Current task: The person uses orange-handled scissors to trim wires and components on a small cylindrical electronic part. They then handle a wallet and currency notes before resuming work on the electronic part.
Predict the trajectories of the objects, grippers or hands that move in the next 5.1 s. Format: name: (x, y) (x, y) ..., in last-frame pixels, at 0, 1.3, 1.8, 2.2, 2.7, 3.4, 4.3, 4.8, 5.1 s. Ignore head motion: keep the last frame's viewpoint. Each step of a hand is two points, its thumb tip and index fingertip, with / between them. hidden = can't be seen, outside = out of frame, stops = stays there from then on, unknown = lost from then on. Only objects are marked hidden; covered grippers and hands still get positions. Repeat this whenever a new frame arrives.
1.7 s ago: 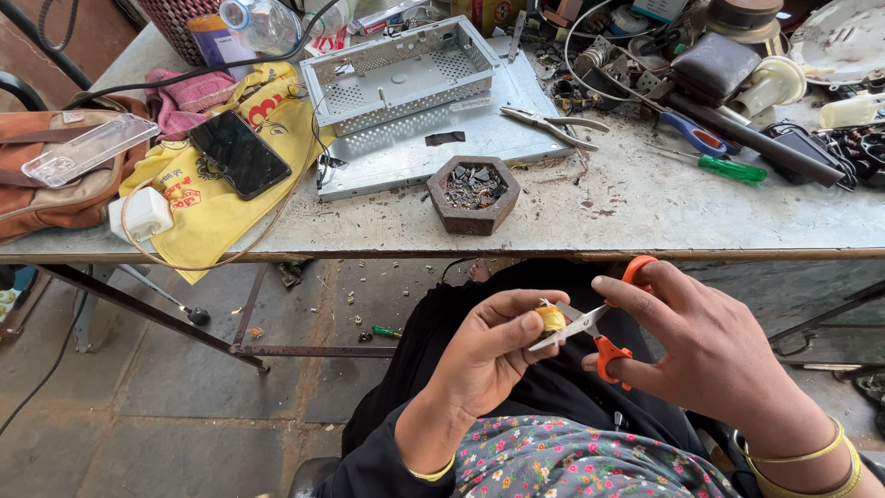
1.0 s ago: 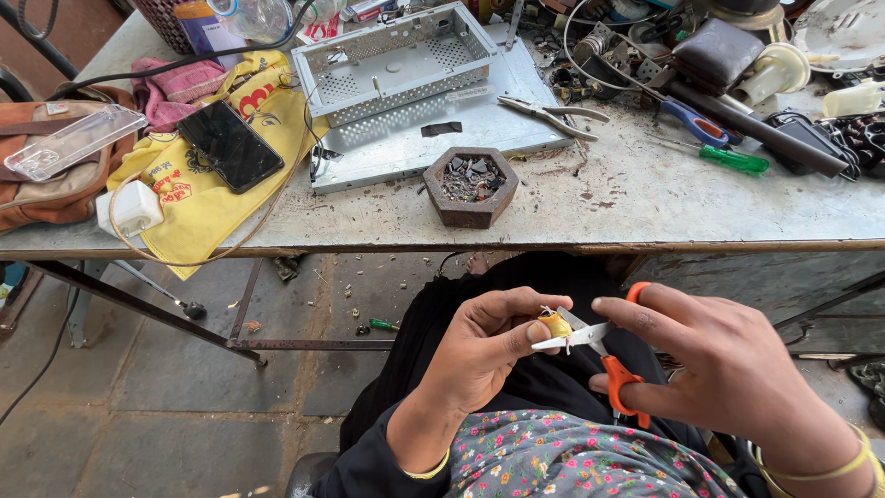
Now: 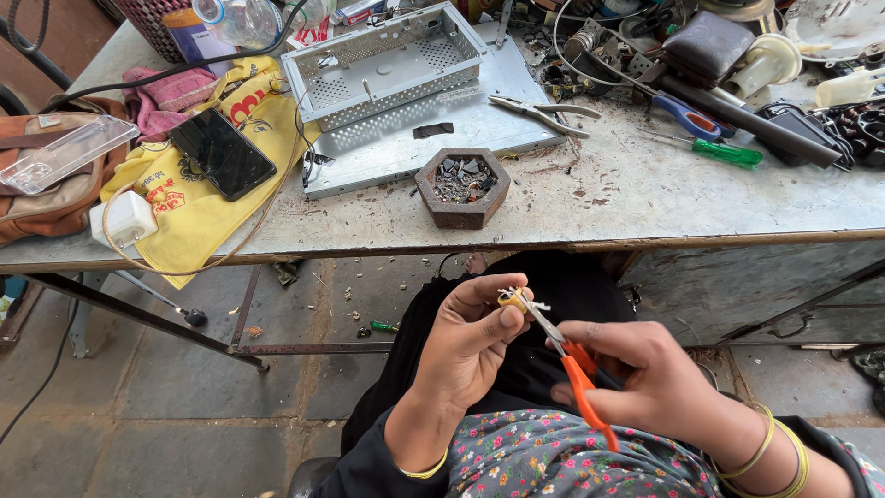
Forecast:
orange-handled scissors: (564, 351) (585, 318) (582, 331) (591, 330) (656, 173) (639, 190) (644, 176) stops
small yellow cylindrical electronic part: (514, 303) (530, 306) (529, 312) (522, 302) (525, 295) (543, 303) (550, 301) (556, 311) (567, 320)
left hand: (511, 310)/(516, 279) (535, 325)/(530, 288) (523, 329)/(519, 300) (516, 311)/(522, 281) (519, 301)/(529, 274) (536, 311)/(548, 286) (545, 311)/(550, 281) (557, 327)/(555, 296) (568, 340)/(562, 308)
right hand: (567, 401)/(557, 339) (585, 373)/(577, 276) (583, 382)/(569, 295) (578, 376)/(578, 323) (646, 203)/(683, 177) (642, 211)/(660, 202) (566, 317)/(583, 308) (585, 322)/(587, 304) (586, 324)/(594, 315)

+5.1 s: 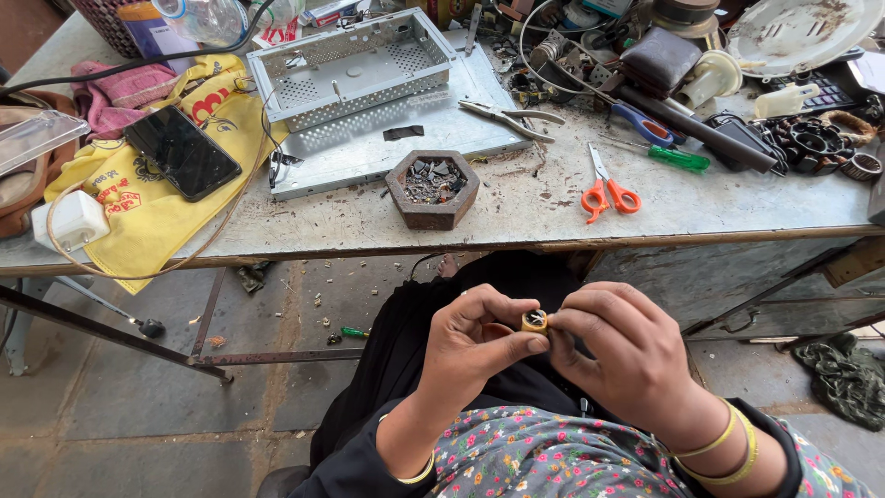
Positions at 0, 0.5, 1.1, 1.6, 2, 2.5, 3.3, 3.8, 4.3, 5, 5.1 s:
small yellow cylindrical electronic part: (535, 321) (546, 322) (541, 311) (535, 311) (547, 318) (548, 322) (526, 313) (540, 324) (542, 334) stops
strip of yellow tape: hidden hidden hidden hidden hidden (559, 316) (606, 314) (545, 395) stops
left hand: (536, 341)/(530, 309) (531, 325)/(546, 303) (531, 324)/(541, 291) (526, 321)/(541, 289) (523, 315)/(546, 298) (538, 334)/(554, 308) (523, 322)/(532, 279) (539, 343)/(538, 308) (546, 354)/(542, 323) stops
right hand: (553, 324)/(560, 315) (578, 314)/(568, 306) (563, 332)/(566, 314) (568, 334)/(575, 304) (567, 327)/(571, 316) (584, 310)/(593, 302) (617, 310)/(603, 284) (573, 344)/(562, 317) (564, 349)/(567, 329) (580, 357)/(575, 336) (575, 355)/(576, 336)

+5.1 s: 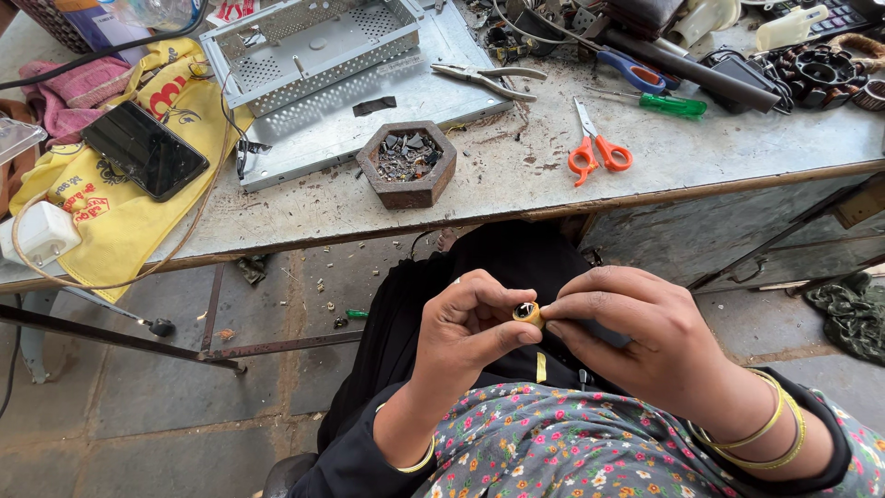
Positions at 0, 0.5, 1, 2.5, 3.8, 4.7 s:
orange-handled scissors: (593, 137) (593, 137) (593, 137) (628, 170) (527, 325) (522, 334)
small yellow cylindrical electronic part: (527, 314) (535, 311) (533, 314) (493, 286) (482, 299) (460, 290)
left hand: (533, 332)/(529, 298) (526, 315)/(538, 290) (524, 314)/(539, 300) (478, 299)/(492, 260) (484, 318)/(474, 282) (444, 302)/(454, 262)
right hand: (558, 330)/(556, 310) (566, 322)/(563, 305) (556, 330)/(554, 314) (628, 197)/(657, 179) (549, 378)/(525, 291) (528, 376)/(512, 316)

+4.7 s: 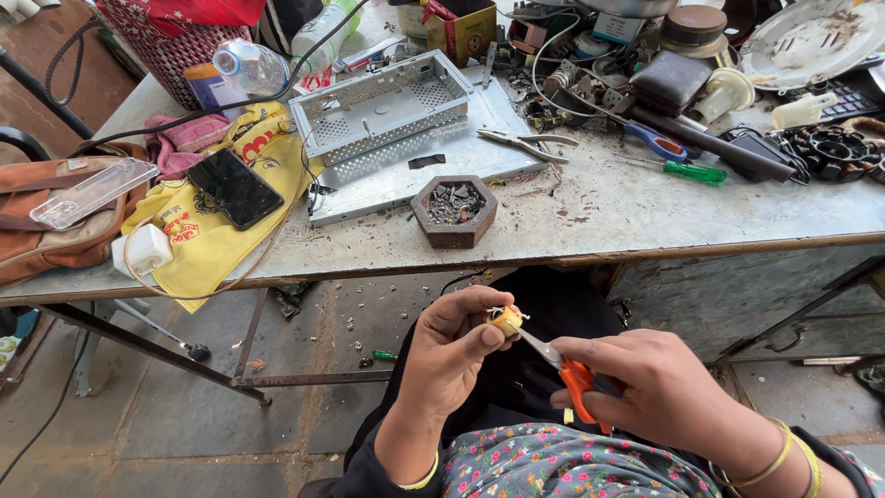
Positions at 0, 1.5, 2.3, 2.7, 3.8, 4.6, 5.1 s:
orange-handled scissors: (563, 364) (568, 343) (566, 348) (568, 349) (571, 339) (568, 342) (572, 351)
small yellow cylindrical electronic part: (506, 321) (525, 326) (516, 320) (491, 312) (518, 314) (513, 318) (531, 329)
left hand: (492, 330)/(501, 297) (518, 344)/(524, 302) (510, 334)/(523, 296) (477, 313)/(500, 293) (515, 340)/(523, 285) (510, 333)/(509, 301) (526, 343)/(530, 315)
right hand: (566, 409)/(552, 350) (561, 406)/(559, 315) (566, 409)/(554, 316) (564, 407)/(556, 315) (560, 399)/(562, 313) (562, 404)/(556, 310) (576, 408)/(560, 319)

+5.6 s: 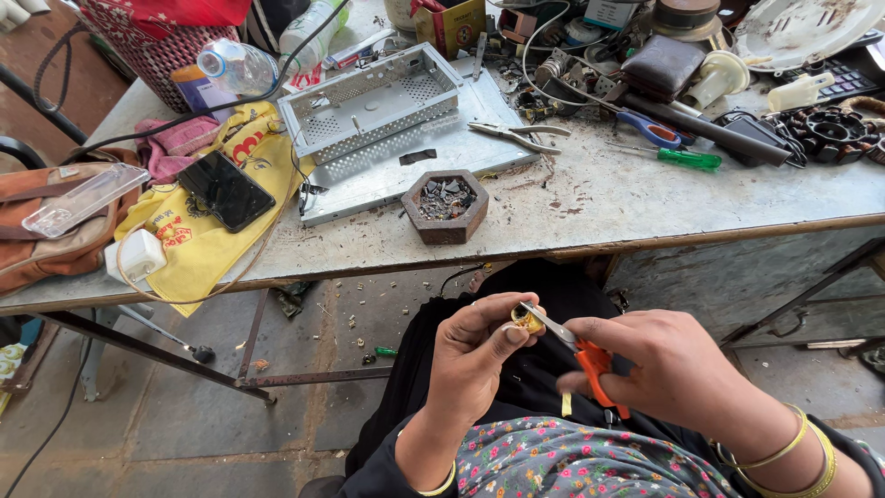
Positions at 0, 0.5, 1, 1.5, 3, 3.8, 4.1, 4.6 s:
orange-handled scissors: (577, 346) (579, 357) (574, 373) (567, 382) (652, 194) stops
small yellow cylindrical electronic part: (528, 318) (541, 322) (573, 401) (569, 422) (535, 315) (571, 352) (581, 367) (568, 340)
left hand: (520, 331)/(527, 300) (537, 339)/(536, 308) (556, 413)/(576, 389) (547, 433)/(576, 411) (537, 329)/(529, 304) (572, 366)/(566, 338) (582, 386)/(582, 353) (554, 352)/(563, 321)
right hand: (563, 394)/(565, 325) (566, 422)/(572, 343) (559, 437)/(565, 387) (599, 464)/(550, 370) (557, 319)/(543, 295) (591, 360)/(592, 342) (594, 362)/(603, 344) (598, 373)/(593, 336)

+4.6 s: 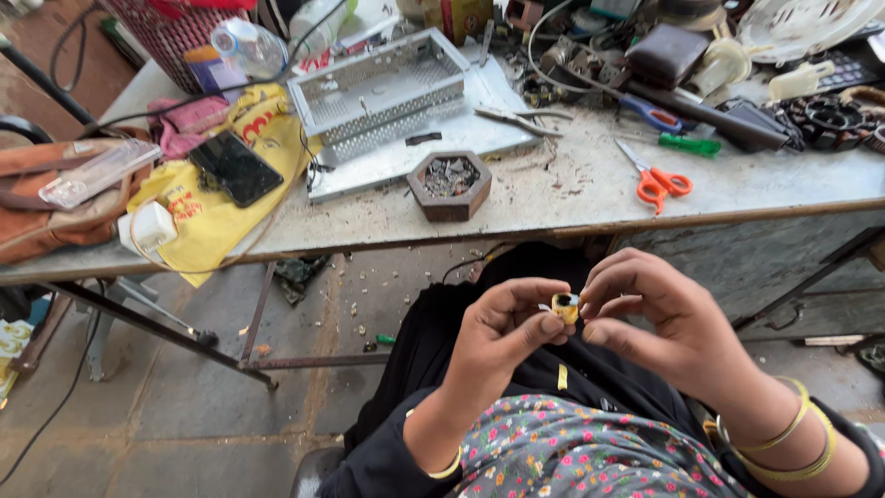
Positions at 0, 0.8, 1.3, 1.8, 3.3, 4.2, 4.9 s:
small yellow cylindrical electronic part: (566, 307) (565, 311) (564, 320) (559, 310) (567, 322) (574, 329) (586, 340)
left hand: (552, 318)/(561, 290) (565, 336)/(569, 297) (571, 331)/(580, 303) (563, 325)/(558, 283) (572, 335)/(570, 309) (580, 349)/(584, 313) (589, 350)/(592, 317)
right hand: (594, 337)/(590, 302) (588, 323)/(594, 312) (600, 303)/(603, 290) (592, 334)/(598, 322) (600, 336)/(595, 313) (635, 336)/(631, 311) (610, 347)/(616, 332)

